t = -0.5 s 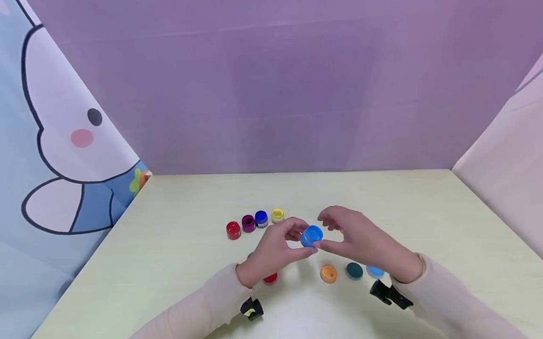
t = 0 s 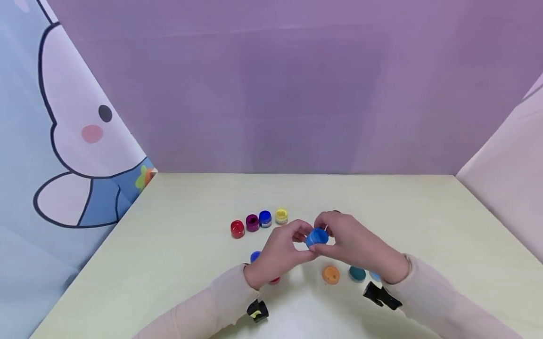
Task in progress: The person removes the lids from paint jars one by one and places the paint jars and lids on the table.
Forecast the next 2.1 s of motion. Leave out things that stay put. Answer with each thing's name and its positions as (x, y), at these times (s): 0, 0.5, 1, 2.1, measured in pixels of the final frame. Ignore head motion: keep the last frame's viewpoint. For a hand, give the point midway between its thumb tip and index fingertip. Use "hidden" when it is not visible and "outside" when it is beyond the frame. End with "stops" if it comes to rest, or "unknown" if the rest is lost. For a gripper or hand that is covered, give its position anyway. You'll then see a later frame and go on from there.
light blue paint jar: (317, 238) (319, 239) (336, 234) hidden
right hand: (311, 243) (312, 242) (327, 237) unknown

